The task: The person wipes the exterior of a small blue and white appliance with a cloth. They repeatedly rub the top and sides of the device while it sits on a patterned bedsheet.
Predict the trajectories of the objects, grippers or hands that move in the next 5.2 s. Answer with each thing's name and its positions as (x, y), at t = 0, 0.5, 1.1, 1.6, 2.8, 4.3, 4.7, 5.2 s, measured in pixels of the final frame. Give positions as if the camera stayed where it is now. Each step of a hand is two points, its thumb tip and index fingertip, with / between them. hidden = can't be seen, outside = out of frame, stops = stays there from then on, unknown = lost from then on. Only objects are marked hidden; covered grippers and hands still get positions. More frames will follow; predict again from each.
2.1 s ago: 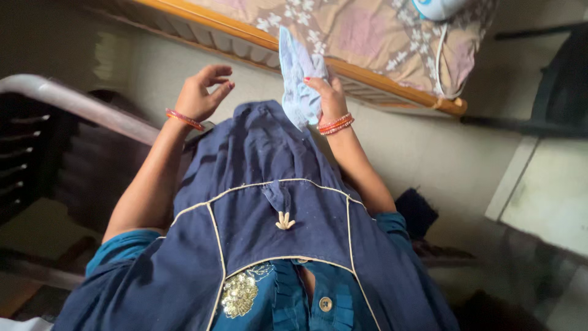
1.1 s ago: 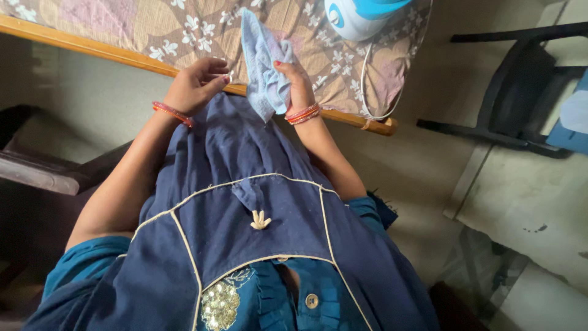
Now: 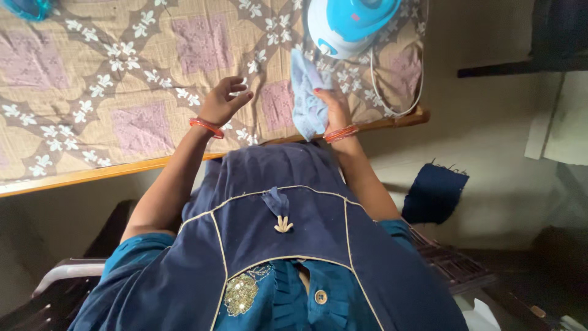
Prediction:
light blue cloth: (309, 97) (345, 75) (360, 76) (375, 88) (359, 88) outside outside (262, 27)
blue and white mixer base: (351, 23) (351, 23) (322, 18) (320, 42) (279, 53) outside outside outside
left hand: (249, 95)/(240, 80) (305, 72)/(286, 51) (304, 34)/(276, 34) (303, 53)/(297, 62) (279, 62)/(281, 70) outside/(148, 4) outside outside/(165, 0)
right hand: (318, 91)/(318, 77) (355, 71)/(355, 57) (372, 74)/(372, 61) (383, 82)/(389, 69) (363, 84)/(362, 71) outside outside (266, 19)/(264, 2)

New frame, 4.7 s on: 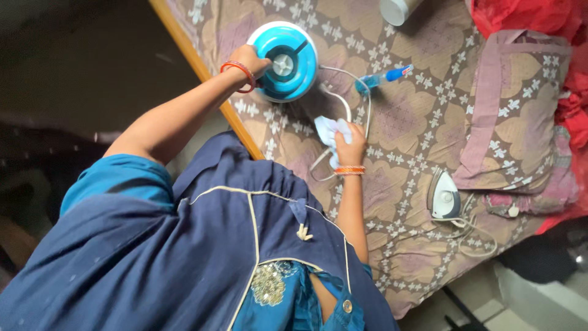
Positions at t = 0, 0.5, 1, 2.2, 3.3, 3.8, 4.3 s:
light blue cloth: (331, 134) (307, 145) (314, 141) (310, 87) (301, 126) (302, 124) (285, 119)
blue and white mixer base: (283, 63) (287, 74) (321, 92) stops
blue spray bottle: (380, 79) (380, 79) (380, 79) (435, 95) (388, 171) (389, 183) (335, 184)
left hand: (266, 62)/(256, 64) (281, 76)/(264, 77) (292, 137)/(289, 111) (318, 101)/(316, 77) (315, 147)/(316, 100) (312, 138)/(320, 106) (296, 132)/(299, 94)
right hand: (339, 132)/(345, 121) (314, 144)/(321, 133) (322, 139)/(326, 131) (409, 98)/(424, 91) (331, 125)/(361, 101) (318, 133)/(353, 97) (326, 127)/(334, 119)

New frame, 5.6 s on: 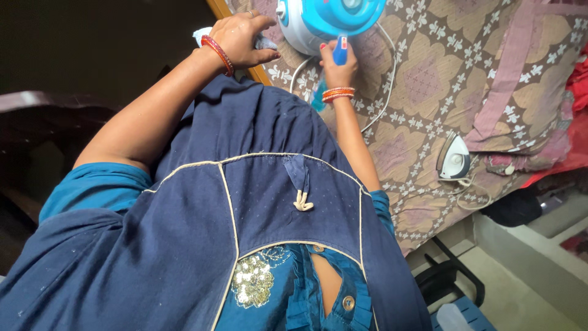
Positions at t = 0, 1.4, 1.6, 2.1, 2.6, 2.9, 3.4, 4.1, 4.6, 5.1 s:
light blue cloth: (263, 43) (264, 37) (264, 36) (264, 35) (263, 33) (264, 32) (280, 31) (292, 23) (291, 19) (279, 14)
blue spray bottle: (332, 70) (329, 66) (330, 66) (333, 69) (359, 97) (360, 89) (366, 64) (396, 49) (419, 30) (387, 14)
left hand: (275, 56)/(270, 22) (273, 55)/(275, 21) (274, 54)/(276, 21) (274, 51)/(274, 21) (275, 49)/(271, 19) (276, 46)/(272, 19) (292, 44)/(286, 18) (306, 35)/(300, 8) (304, 32)/(297, 2) (295, 26)/outside
right hand: (323, 44)/(332, 47) (321, 45)/(328, 51) (323, 42)/(332, 47) (326, 47)/(338, 51) (364, 76)/(367, 81) (345, 75)/(358, 75) (349, 45)/(358, 48) (390, 12)/(396, 17) outside outside

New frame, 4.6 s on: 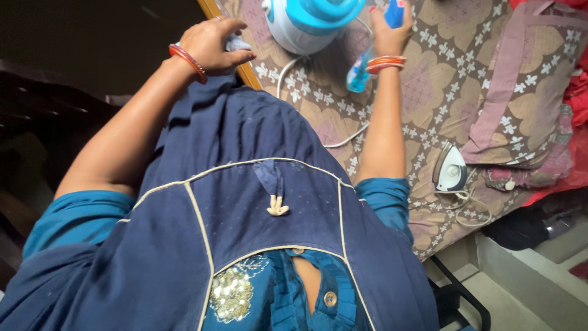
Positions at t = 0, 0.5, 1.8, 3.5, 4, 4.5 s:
light blue cloth: (236, 43) (224, 39) (216, 45) (237, 53) (233, 45) (232, 41)
blue and white mixer base: (311, 18) (311, 18) (311, 18) (311, 18) (310, 21) (328, 20)
blue spray bottle: (375, 48) (315, 41) (328, 97) (375, 94) stops
left hand: (251, 56)/(243, 26) (241, 50)/(232, 23) (221, 54)/(228, 49) (240, 60)/(247, 46) (235, 52)/(241, 37) (235, 49)/(240, 35)
right hand: (374, 9)/(388, 6) (312, 17)/(329, 3) (342, 88)/(358, 87) unknown

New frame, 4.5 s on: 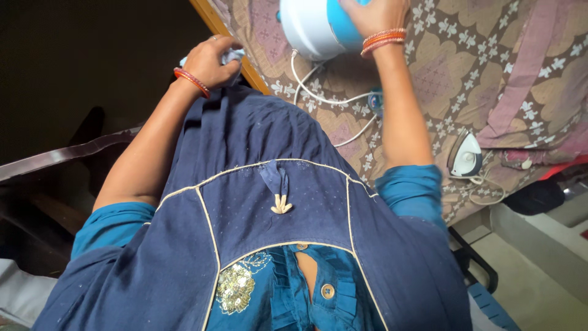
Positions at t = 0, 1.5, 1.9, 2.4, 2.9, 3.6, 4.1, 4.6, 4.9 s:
light blue cloth: (231, 56) (228, 58) (225, 51) (203, 41) (196, 35) (190, 35) (187, 33) (178, 33) (189, 39)
blue and white mixer base: (326, 24) (309, 23) stops
blue spray bottle: (376, 101) (342, 93) (328, 94) (272, 90) (260, 75) (264, 80) (258, 76) (290, 100) (327, 108)
left hand: (235, 63)/(239, 48) (233, 66)/(235, 49) (230, 59)/(231, 42) (207, 49)/(213, 33) (199, 45)/(208, 31) (190, 43)/(199, 29) (190, 42)/(198, 28) (179, 42)/(187, 28) (191, 45)/(197, 33)
right hand: outside/(366, 1) (325, 93)/(323, 84) (319, 99)/(327, 88) (268, 76)/(282, 65) (274, 47)/(280, 54) (263, 66)/(272, 74) (257, 61)/(268, 67) (295, 92)/(311, 89) (331, 96)/(343, 98)

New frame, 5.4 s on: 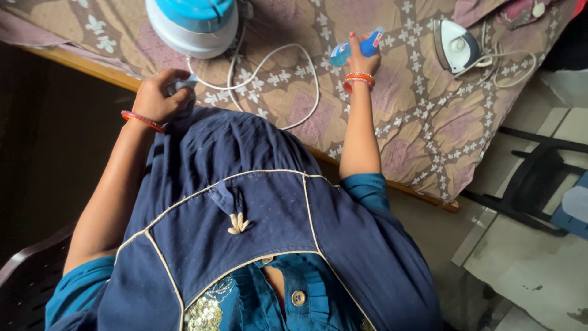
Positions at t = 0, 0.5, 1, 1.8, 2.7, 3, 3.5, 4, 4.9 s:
light blue cloth: (182, 87) (193, 89) (193, 93) (222, 82) (236, 64) (226, 68) (215, 67) (219, 59) (212, 53)
blue spray bottle: (355, 50) (336, 60) (324, 55) stops
left hand: (186, 91)/(187, 75) (196, 93)/(197, 77) (195, 77)/(197, 69) (193, 62)/(207, 56) (204, 69)/(203, 46) (182, 51)/(187, 47) (162, 43)/(165, 45) (186, 55)/(169, 30) (179, 47)/(182, 42)
right hand: (352, 35)/(361, 38) (336, 60)/(347, 57) (302, 69)/(312, 57) (243, 71)/(244, 73) (257, 38)/(248, 31) (241, 48)/(233, 37) (233, 57)/(224, 52) (247, 28)/(232, 27) (253, 32)/(253, 18)

